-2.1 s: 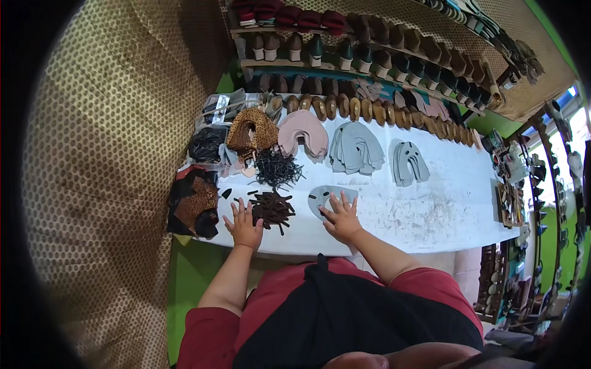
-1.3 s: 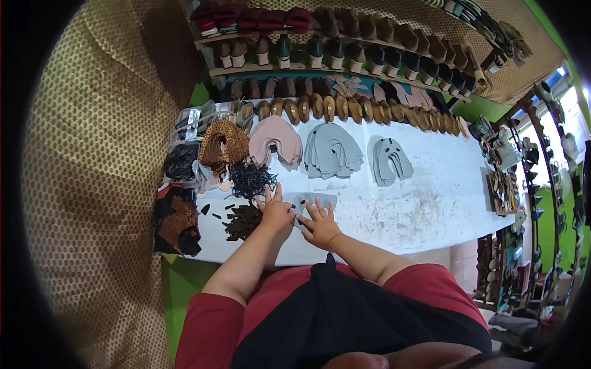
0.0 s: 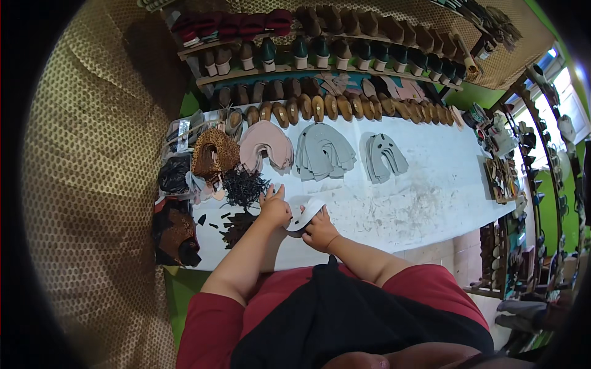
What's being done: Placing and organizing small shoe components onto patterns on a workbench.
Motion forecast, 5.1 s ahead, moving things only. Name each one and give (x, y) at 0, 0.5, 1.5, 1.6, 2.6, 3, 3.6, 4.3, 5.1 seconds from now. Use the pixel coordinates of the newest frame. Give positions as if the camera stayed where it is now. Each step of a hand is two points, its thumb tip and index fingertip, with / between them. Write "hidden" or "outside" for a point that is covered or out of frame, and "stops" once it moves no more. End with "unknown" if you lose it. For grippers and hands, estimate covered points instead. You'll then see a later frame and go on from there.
grey U-shaped shoe upper: (307, 212) (301, 213) (297, 208) (300, 205) (292, 209) stops
small dark strip: (296, 221) (295, 222) (293, 222) (292, 221) (287, 208) stops
left hand: (289, 218)/(289, 215) (287, 211)/(287, 209) (284, 206)/(281, 187) (289, 210)/(288, 191) (248, 264)/(215, 237) stops
right hand: (306, 236)/(302, 226) (303, 232)/(304, 214) (304, 232)/(305, 215) (304, 231)/(305, 213) (292, 222)/(299, 194) (295, 230)/(296, 204) (305, 232)/(296, 218) (307, 218)/(293, 204) (290, 231)/(288, 201)

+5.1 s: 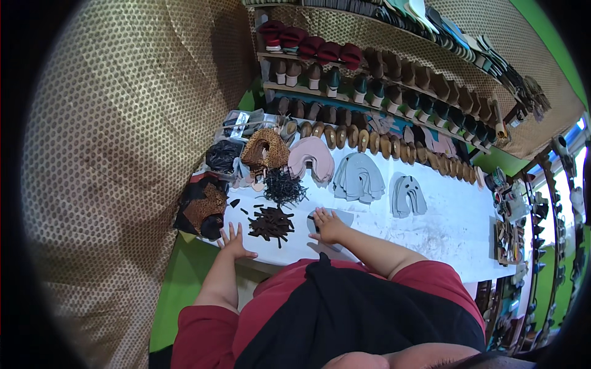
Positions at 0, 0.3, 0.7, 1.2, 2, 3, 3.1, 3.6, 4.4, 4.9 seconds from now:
grey U-shaped shoe upper: (314, 220) (314, 219) (314, 219) (312, 219) (333, 226) (413, 222) (413, 213) (400, 190) (410, 187) (410, 187)
grey U-shaped shoe upper: (360, 170) (360, 170) (360, 170) (360, 170) (360, 170) (360, 170) (360, 170) (360, 170) (358, 174) (367, 205)

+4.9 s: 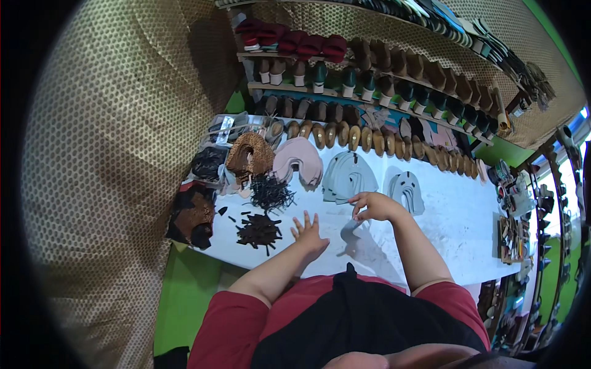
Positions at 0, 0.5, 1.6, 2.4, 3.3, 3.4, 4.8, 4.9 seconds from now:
grey U-shaped shoe upper: (356, 210) (321, 226) (321, 226) (321, 226) (321, 226) (321, 226) (320, 233) (320, 231)
small dark strip: hidden hidden hidden hidden (279, 223) (279, 223) (323, 226) (323, 226)
left hand: (329, 243)/(314, 215) (243, 242)/(234, 223) (231, 243)/(234, 230) (230, 243)/(233, 230) (228, 242)/(232, 230) (228, 242)/(231, 229) (312, 243)/(307, 227) (315, 239)/(308, 228)
right hand: (356, 220)/(353, 215) (290, 225)/(291, 216) (268, 224)/(270, 221) (282, 251)/(284, 249) (278, 235)/(278, 231) (279, 234)/(279, 231) (331, 230)/(327, 224) (335, 234)/(328, 226)

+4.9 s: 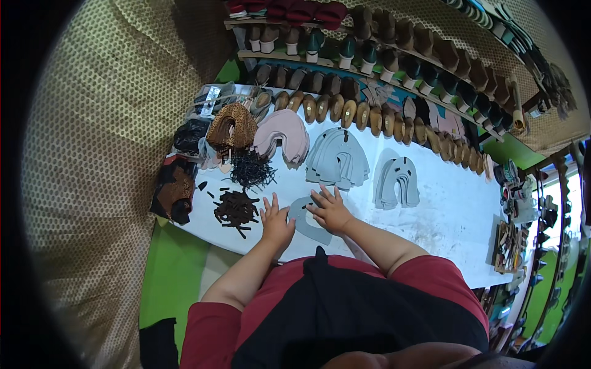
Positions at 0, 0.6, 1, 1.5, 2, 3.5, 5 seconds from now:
grey U-shaped shoe upper: (298, 214) (306, 218) (309, 220) (310, 213) (310, 217) (281, 224) (281, 224)
small dark strip: hidden hidden hidden hidden hidden (257, 199) (275, 206)
left hand: (294, 221)/(289, 209) (298, 213)/(295, 211) (300, 211)/(298, 210) (299, 213)/(299, 209) (299, 209)/(297, 213) (256, 202)/(255, 201) (280, 210)/(279, 207)
right hand: (316, 217)/(309, 208) (313, 221)/(306, 208) (311, 223)/(303, 209) (315, 222)/(308, 210) (314, 220)/(308, 203) (318, 213)/(318, 192) (282, 210)/(284, 205)

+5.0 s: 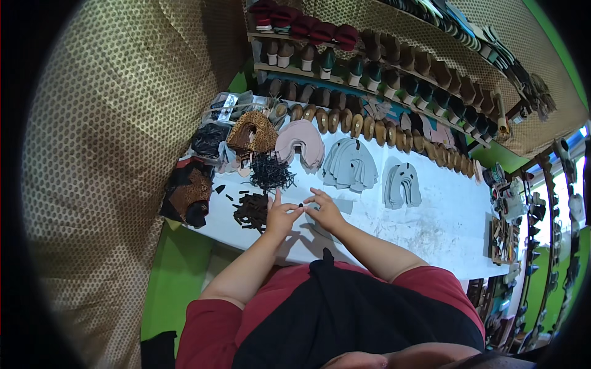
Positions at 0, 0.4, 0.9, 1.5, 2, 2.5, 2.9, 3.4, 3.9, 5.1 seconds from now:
grey U-shaped shoe upper: (336, 206) (336, 206) (317, 212) (315, 209) (317, 211) (314, 211) (313, 211) (318, 211) stops
small dark strip: hidden hidden hidden hidden hidden hidden hidden (282, 210) (322, 221) (317, 222)
left hand: (302, 210)/(300, 208) (306, 211)/(304, 209) (303, 222)/(301, 207) (302, 228)/(308, 215) (285, 224)/(281, 205) (234, 220)/(221, 203) (238, 225)/(226, 207) (240, 226)/(230, 209) (238, 225)/(230, 208) (305, 230)/(311, 214)
right hand: (305, 210)/(306, 206) (310, 212)/(310, 210) (313, 213)/(314, 211) (313, 219)/(312, 212) (308, 219)/(309, 204) (317, 223)/(313, 213) (313, 222)/(313, 215) (286, 212)/(283, 205) (324, 222)/(328, 223) (320, 236)/(322, 224)

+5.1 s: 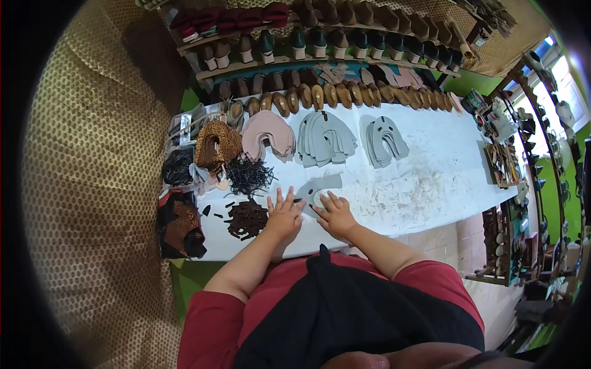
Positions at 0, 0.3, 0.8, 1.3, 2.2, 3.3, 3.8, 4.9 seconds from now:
left hand: (302, 219)/(302, 201) (300, 206)/(295, 194) (303, 209)/(295, 203) (310, 214)/(306, 210) (304, 208)/(305, 206) (299, 209)/(299, 206) (305, 209)/(304, 207) (304, 210)/(302, 208)
right hand: (320, 220)/(316, 207) (319, 224)/(314, 207) (318, 224)/(312, 208) (319, 223)/(314, 208) (319, 222)/(315, 209) (321, 219)/(317, 205) (313, 211)/(315, 208) (311, 211)/(313, 209)

